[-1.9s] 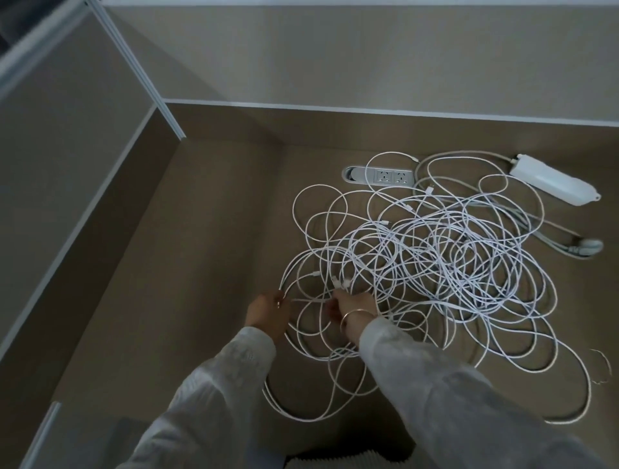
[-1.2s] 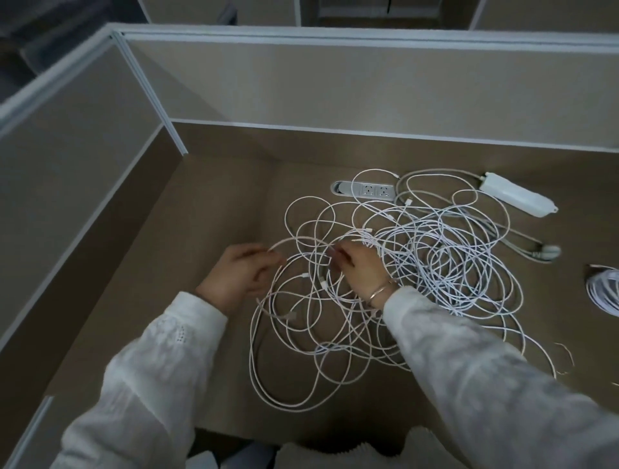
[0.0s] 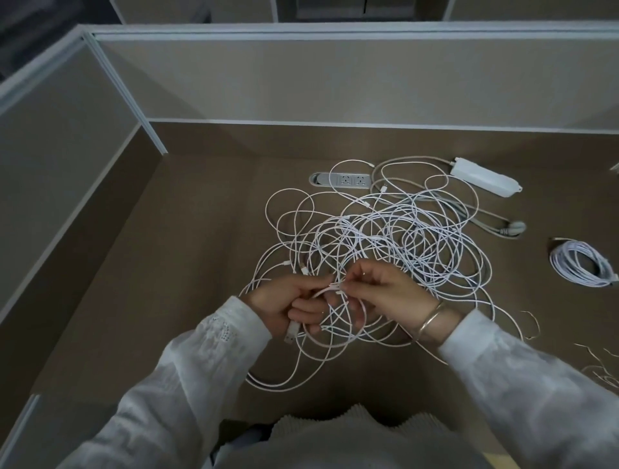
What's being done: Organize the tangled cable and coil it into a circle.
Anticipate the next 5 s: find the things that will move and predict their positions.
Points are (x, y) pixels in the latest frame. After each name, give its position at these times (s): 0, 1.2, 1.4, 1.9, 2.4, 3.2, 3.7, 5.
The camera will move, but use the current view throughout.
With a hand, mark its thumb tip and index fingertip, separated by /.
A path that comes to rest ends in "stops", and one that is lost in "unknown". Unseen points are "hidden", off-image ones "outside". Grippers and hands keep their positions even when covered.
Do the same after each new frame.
long white USB cable: (329, 295) (320, 278) (323, 279) (343, 296) (337, 303) (283, 267) (327, 295) (243, 240)
left hand: (337, 280)/(334, 302) (328, 275)/(315, 298) (335, 281)/(319, 306) (341, 269)/(327, 296) (341, 272)/(335, 296) (260, 225)/(259, 246) (324, 267)/(319, 282) (212, 215)/(203, 229)
right hand: (340, 287)/(345, 290) (331, 304)/(329, 301) (340, 288)/(337, 290) (336, 309)/(332, 282) (336, 291)/(347, 286) (334, 312)/(336, 319) (330, 250)/(332, 260) (378, 294)/(376, 295)

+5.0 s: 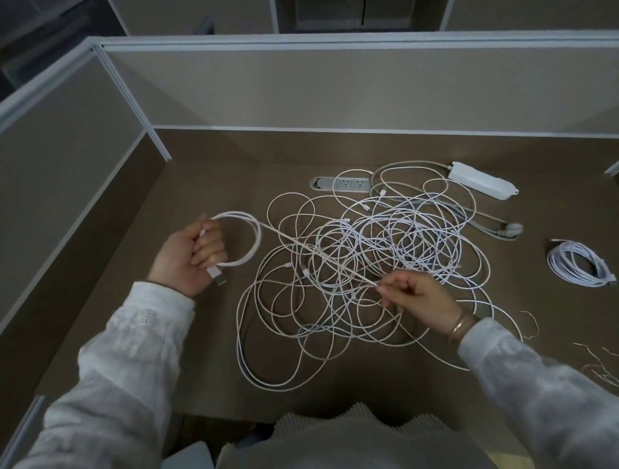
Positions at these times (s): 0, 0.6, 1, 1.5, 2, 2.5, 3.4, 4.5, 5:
long white USB cable: (247, 239) (305, 301) (320, 296) (240, 246) (280, 256) (327, 295) (229, 236) (313, 289) (325, 292)
left hand: (218, 215)/(209, 229) (308, 260)/(309, 282) (306, 262)/(291, 278) (215, 234)/(220, 241) (264, 225)/(264, 247) (316, 271)/(304, 277) (195, 219)/(181, 232) (320, 265)/(298, 284) (320, 254)/(303, 273)
right hand: (378, 292)/(376, 293) (310, 276)/(311, 286) (340, 257)/(352, 260) (386, 281)/(389, 283) (294, 296)/(297, 301) (317, 241)/(322, 257) (381, 282)/(380, 281) (344, 223)/(331, 250) (334, 277)/(330, 258)

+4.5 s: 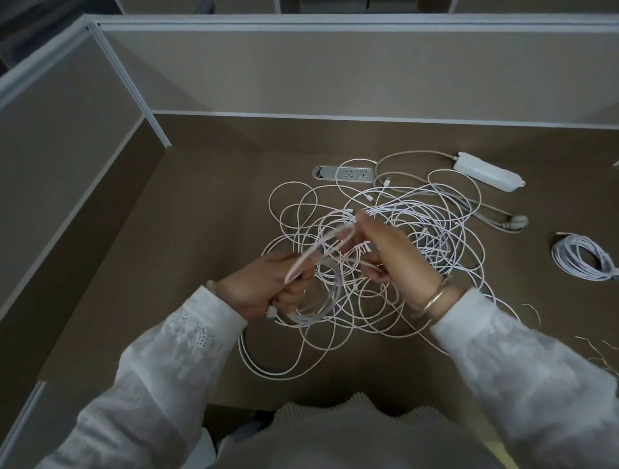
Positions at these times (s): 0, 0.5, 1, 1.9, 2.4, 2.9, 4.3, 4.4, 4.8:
long white USB cable: (317, 280) (329, 283) (328, 299) (269, 246) (310, 285) (324, 289) (329, 310) (328, 309) (338, 305)
left hand: (324, 255)/(302, 275) (325, 244)/(308, 264) (323, 260)/(323, 284) (257, 219)/(246, 234) (314, 252)/(307, 265) (309, 234)/(299, 265) (322, 266)/(305, 288) (326, 261)/(308, 284) (325, 255)/(308, 290)
right hand: (351, 213)/(336, 240) (338, 268)/(335, 248) (337, 274)/(323, 269) (327, 298)/(327, 300) (308, 247)/(307, 250) (326, 264)/(331, 277) (334, 256)/(322, 253) (327, 265)/(319, 250) (341, 279)/(344, 288)

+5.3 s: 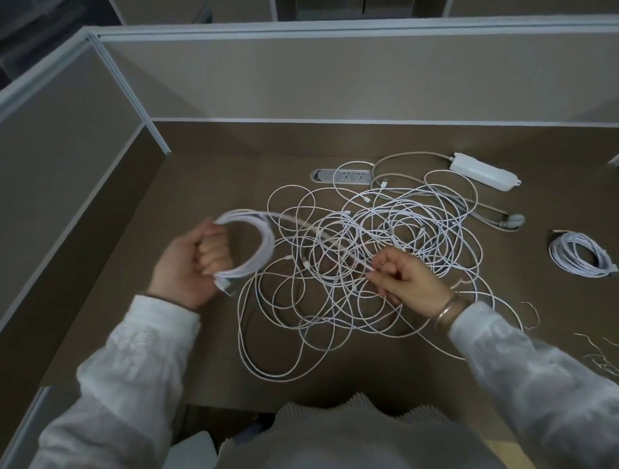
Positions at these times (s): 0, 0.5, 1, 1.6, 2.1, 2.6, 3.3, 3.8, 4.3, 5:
long white USB cable: (248, 245) (260, 249) (312, 278) (325, 288) (324, 297) (238, 247) (310, 289) (329, 299) (233, 243) (274, 252)
left hand: (232, 230)/(239, 240) (239, 215)/(238, 239) (303, 239)/(296, 261) (313, 246)/(300, 267) (317, 255)/(303, 279) (218, 218)/(204, 240) (305, 252)/(307, 273) (320, 247)/(304, 274) (212, 222)/(211, 240) (262, 212)/(260, 246)
right hand: (367, 275)/(371, 273) (323, 291)/(321, 295) (326, 236)/(321, 252) (346, 228)/(341, 237) (330, 269)/(339, 272) (370, 291)/(377, 291) (306, 253)/(304, 264) (325, 245)/(331, 247) (385, 264)/(387, 260) (301, 264)/(303, 272)

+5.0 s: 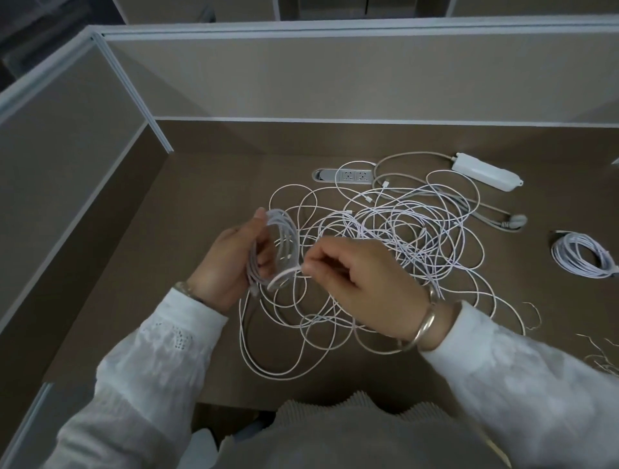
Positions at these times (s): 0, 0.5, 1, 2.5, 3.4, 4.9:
long white USB cable: (277, 250) (327, 295) (227, 233) (325, 292) (331, 287) (303, 286)
left hand: (264, 210)/(262, 243) (318, 248)/(307, 274) (208, 210)/(210, 229) (321, 245)/(322, 265) (323, 241)/(313, 269) (308, 247)/(303, 273)
right hand: (303, 261)/(305, 269) (322, 236)/(330, 241) (382, 266)/(387, 265) (335, 241)/(338, 247) (336, 262)/(338, 265) (302, 245)/(305, 251)

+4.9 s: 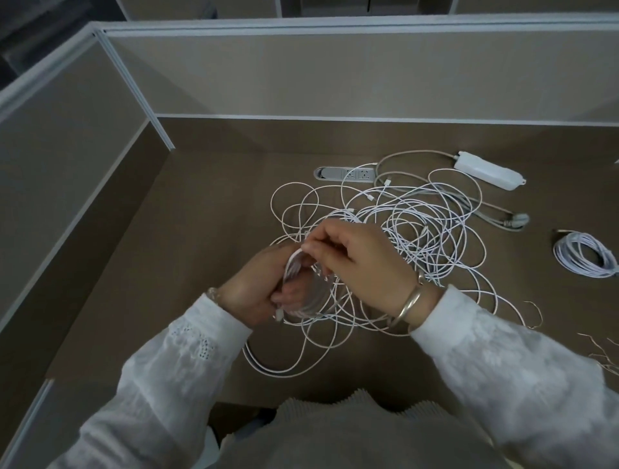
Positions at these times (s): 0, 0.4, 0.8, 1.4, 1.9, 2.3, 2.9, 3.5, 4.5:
long white USB cable: (306, 283) (303, 279) (242, 237) (287, 245) (316, 310) (271, 269) (276, 241) (317, 313) (265, 238)
left hand: (311, 245)/(306, 270) (287, 226)/(274, 257) (213, 202)/(218, 225) (278, 207)/(277, 238) (331, 263)/(317, 288) (255, 216)/(249, 248) (255, 200)/(256, 232) (330, 276)/(323, 299) (234, 198)/(239, 219)
right hand: (305, 242)/(307, 248) (347, 240)/(358, 237) (385, 247)/(385, 247) (302, 287)/(301, 292) (311, 273)/(332, 264) (383, 247)/(387, 243) (320, 286)/(324, 285) (300, 300)/(328, 269) (361, 266)/(360, 278)

